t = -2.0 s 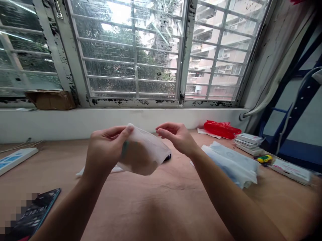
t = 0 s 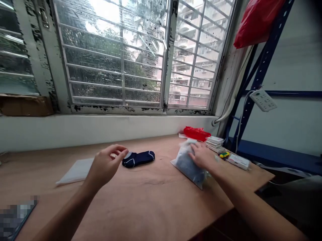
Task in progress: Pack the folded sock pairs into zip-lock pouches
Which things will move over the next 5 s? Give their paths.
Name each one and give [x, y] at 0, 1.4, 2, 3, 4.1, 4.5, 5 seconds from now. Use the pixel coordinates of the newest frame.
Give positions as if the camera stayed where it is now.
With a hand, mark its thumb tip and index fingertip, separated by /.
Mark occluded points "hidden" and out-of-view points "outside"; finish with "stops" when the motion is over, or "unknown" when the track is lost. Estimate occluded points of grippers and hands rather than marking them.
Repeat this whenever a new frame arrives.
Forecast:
frosted zip-lock pouch with tan socks: [190, 147] [200, 156] stops
folded navy sock pair: [139, 159] [121, 173] [127, 180] [141, 185] [138, 183] [142, 169] [142, 138]
frosted zip-lock pouch with barcode label: [77, 171] [77, 171] [77, 171] [92, 170] [131, 168] [117, 163] [130, 171]
left hand: [129, 150]/[127, 153] [123, 176]/[120, 165] [122, 174]/[125, 170] [82, 181]/[86, 176] [114, 179]/[116, 177] [104, 179]/[106, 185] [122, 183]/[127, 185]
right hand: [191, 152]/[192, 145] [135, 167]/[133, 167] [138, 179]/[135, 175] [140, 182]/[140, 178] [142, 182]/[135, 177] [139, 163]/[136, 157] [145, 134]/[141, 130]

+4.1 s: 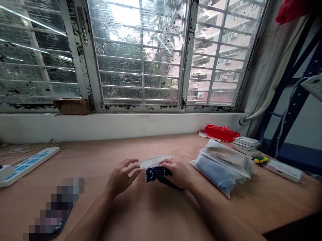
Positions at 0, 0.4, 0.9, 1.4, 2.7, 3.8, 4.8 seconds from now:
folded navy sock pair: [162, 176] [166, 163] [165, 134] [154, 145] [153, 156] [161, 144] [157, 148]
frosted zip-lock pouch with barcode label: [154, 161] [142, 155] [154, 164] [161, 171] [155, 165] [160, 145] [163, 147]
left hand: [138, 169]/[141, 168] [131, 169]/[132, 174] [147, 174]/[151, 176] [150, 172]/[153, 175] [142, 155]/[143, 153] [154, 128]/[151, 129] [161, 132]/[160, 134]
right hand: [164, 176]/[157, 170] [161, 157]/[158, 152] [168, 129]/[164, 125] [156, 141]/[154, 136] [153, 159]/[156, 158] [162, 139]/[165, 143] [147, 150]/[151, 150]

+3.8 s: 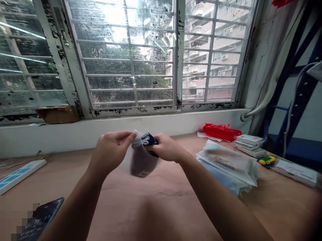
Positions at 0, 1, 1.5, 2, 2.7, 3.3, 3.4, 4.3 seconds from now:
folded navy sock pair: [144, 155] [139, 160] [136, 166] [133, 174] [115, 158] [144, 169] [148, 168] [176, 158]
frosted zip-lock pouch with barcode label: [141, 158] [139, 163] [139, 167] [139, 170] [119, 153] [144, 165] [148, 163] [176, 158]
left hand: [136, 136]/[135, 136] [141, 142]/[142, 143] unknown
right hand: [145, 149]/[150, 152] [126, 165]/[133, 163] unknown

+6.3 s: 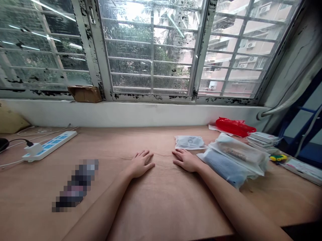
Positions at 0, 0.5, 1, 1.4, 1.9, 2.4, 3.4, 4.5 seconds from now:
folded navy sock pair: [190, 142] [190, 142] [190, 142] [190, 142] [190, 142] [186, 145] [160, 149] [161, 153]
frosted zip-lock pouch with barcode label: [190, 142] [190, 142] [190, 142] [190, 142] [190, 142] [186, 145] [160, 149] [160, 153]
left hand: [154, 164]/[153, 154] [154, 164]/[153, 155] [155, 164]/[153, 155] [155, 163]/[153, 154] [155, 163]/[153, 155] [156, 163]/[156, 150] [151, 158]/[154, 151] [156, 157]/[162, 154]
right hand: [174, 162]/[173, 152] [174, 162]/[172, 152] [174, 162]/[172, 152] [174, 161]/[173, 152] [175, 161]/[176, 144] [170, 168]/[170, 150] [174, 156]/[174, 157] [172, 156]/[166, 155]

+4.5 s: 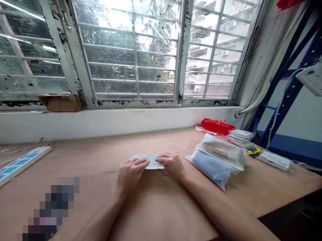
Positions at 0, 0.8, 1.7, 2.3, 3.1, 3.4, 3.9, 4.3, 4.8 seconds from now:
folded navy sock pair: [149, 161] [137, 162] [153, 154] [152, 157] [155, 162] [171, 152] [179, 147] [152, 167] [153, 159]
frosted zip-lock pouch with barcode label: [148, 161] [135, 163] [153, 154] [152, 155] [153, 158] [141, 156] [123, 155] [114, 156] [114, 156]
left hand: [145, 166]/[151, 162] [154, 171]/[158, 169] [134, 160]/[135, 161] [139, 163]/[139, 163] [141, 166]/[145, 167] [123, 164]/[128, 162] [130, 165]/[130, 161] [154, 179]/[156, 156] [143, 160]/[145, 157]
right hand: [162, 162]/[155, 163] [155, 167]/[154, 170] [170, 151]/[170, 156] [158, 162]/[158, 162] [162, 160]/[156, 157] [177, 142]/[174, 142] [178, 139]/[177, 140] [156, 166]/[153, 161] [172, 159]/[166, 157]

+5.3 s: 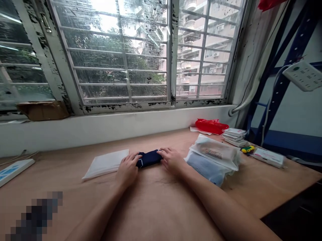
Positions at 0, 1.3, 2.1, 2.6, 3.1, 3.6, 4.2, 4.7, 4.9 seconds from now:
frosted zip-lock pouch with tan socks: [216, 151] [192, 141] [139, 170] [140, 173] [122, 178] [121, 179] [141, 170] [133, 174] [135, 175]
folded navy sock pair: [149, 159] [142, 157] stops
left hand: [134, 167]/[143, 157] [123, 168]/[119, 160] [127, 170]/[128, 165] [127, 174]/[131, 172] [139, 182]/[147, 178] [136, 180]/[142, 178] [118, 171]/[121, 168] [120, 173]/[123, 170] [121, 174]/[125, 171]
right hand: [162, 160]/[156, 152] [192, 141]/[192, 143] [150, 168]/[150, 169] [148, 175]/[154, 176] [145, 178]/[143, 181] [147, 178]/[143, 183] [161, 155]/[159, 151] [144, 165]/[147, 168] [148, 165]/[145, 164]

